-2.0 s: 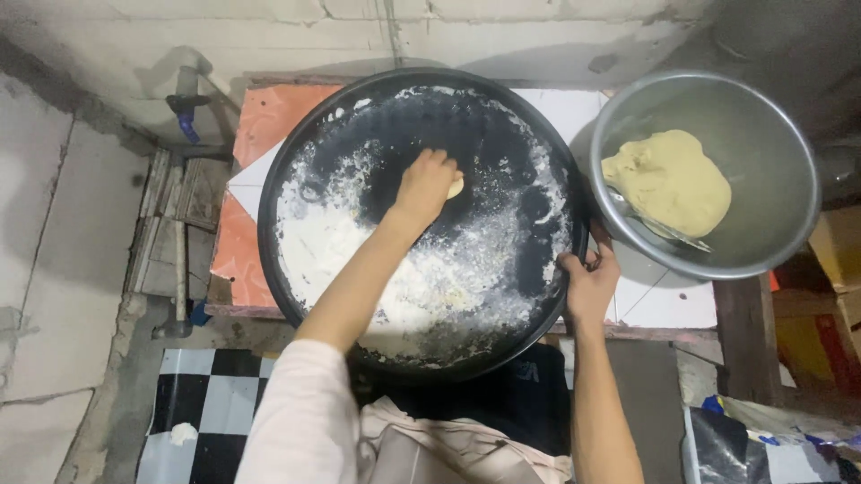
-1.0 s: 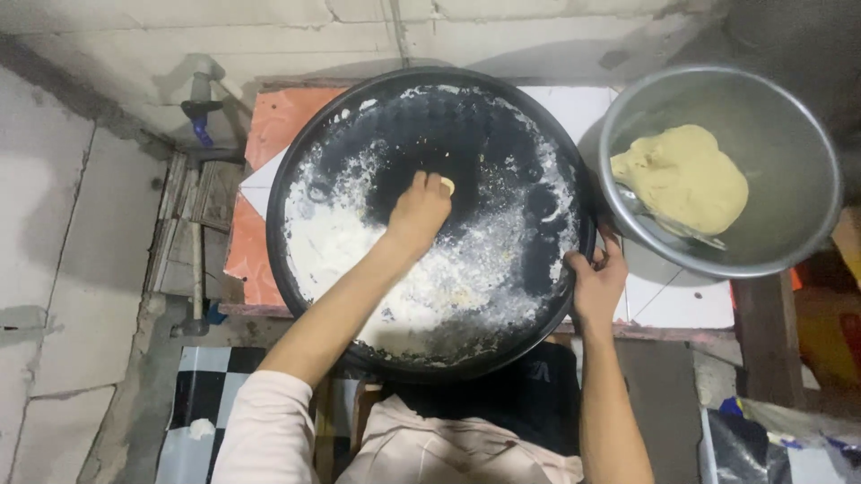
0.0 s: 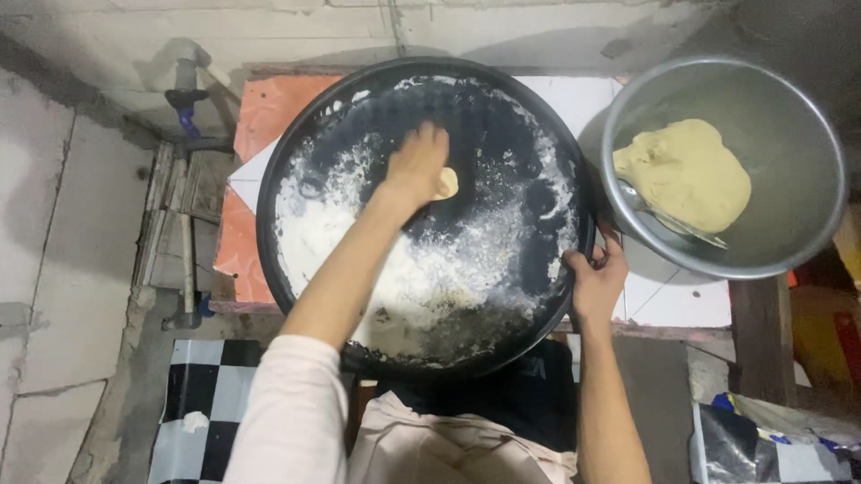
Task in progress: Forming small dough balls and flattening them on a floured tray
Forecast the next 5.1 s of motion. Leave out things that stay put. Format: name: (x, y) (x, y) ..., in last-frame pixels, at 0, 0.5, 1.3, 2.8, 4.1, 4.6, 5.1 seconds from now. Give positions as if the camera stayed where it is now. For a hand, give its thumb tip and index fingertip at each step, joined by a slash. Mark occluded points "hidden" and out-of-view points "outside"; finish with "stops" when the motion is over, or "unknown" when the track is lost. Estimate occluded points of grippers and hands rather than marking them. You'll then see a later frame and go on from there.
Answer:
small dough ball: (444, 183) (447, 180) (451, 179) (460, 175) (442, 180) (438, 186) (451, 172)
left hand: (443, 193)/(440, 144) (446, 204)/(443, 171) (439, 203)/(443, 182) (462, 180)/(460, 164) (449, 182)/(433, 157) (442, 208)/(442, 200) (448, 176)/(445, 168)

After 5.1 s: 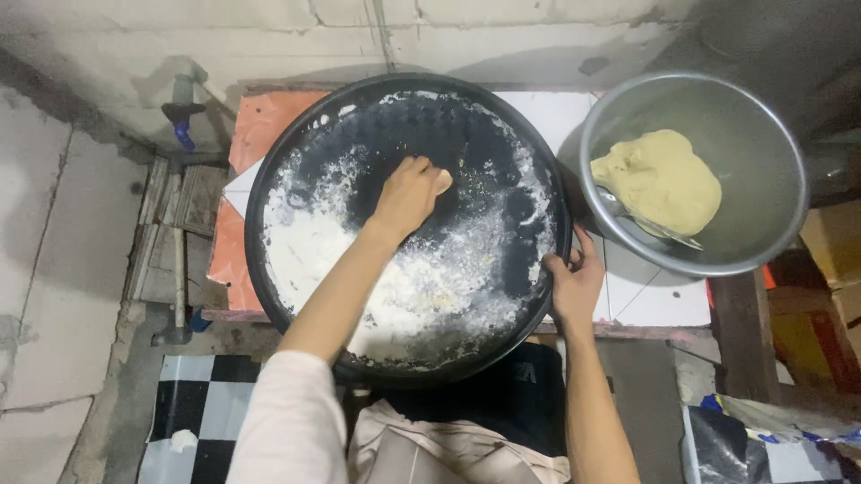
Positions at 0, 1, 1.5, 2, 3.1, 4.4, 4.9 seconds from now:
small dough ball: (440, 180) (435, 185) (449, 188) (413, 190) (421, 175) (421, 197) (418, 195)
left hand: (437, 184)/(434, 177) (427, 203)/(432, 191) (452, 187)/(446, 178) (425, 209)/(410, 187) (404, 184)/(414, 174) (431, 188)/(420, 183) (418, 196)/(414, 184)

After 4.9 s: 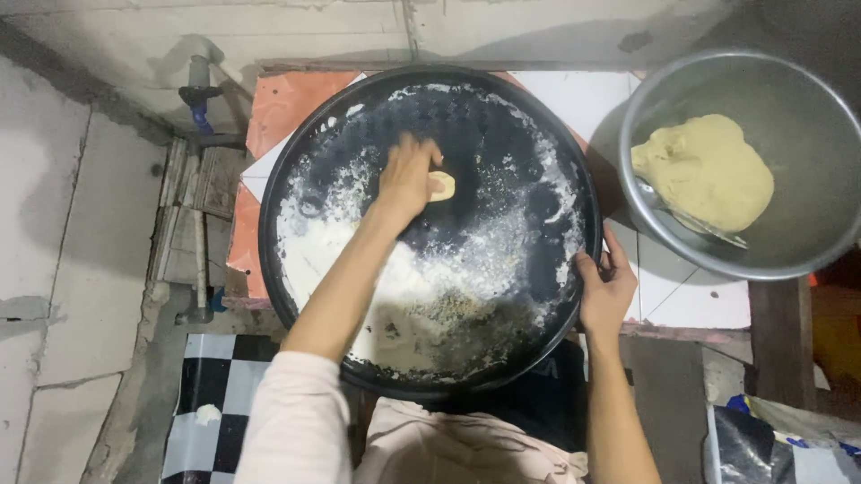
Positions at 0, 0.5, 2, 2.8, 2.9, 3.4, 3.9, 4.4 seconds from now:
left hand: (439, 187)/(435, 174) (430, 208)/(433, 192) (430, 192)/(435, 173) (440, 189)/(431, 176) (441, 204)/(432, 186) (446, 172)/(440, 162) (442, 197)/(437, 173) (438, 212)/(439, 200)

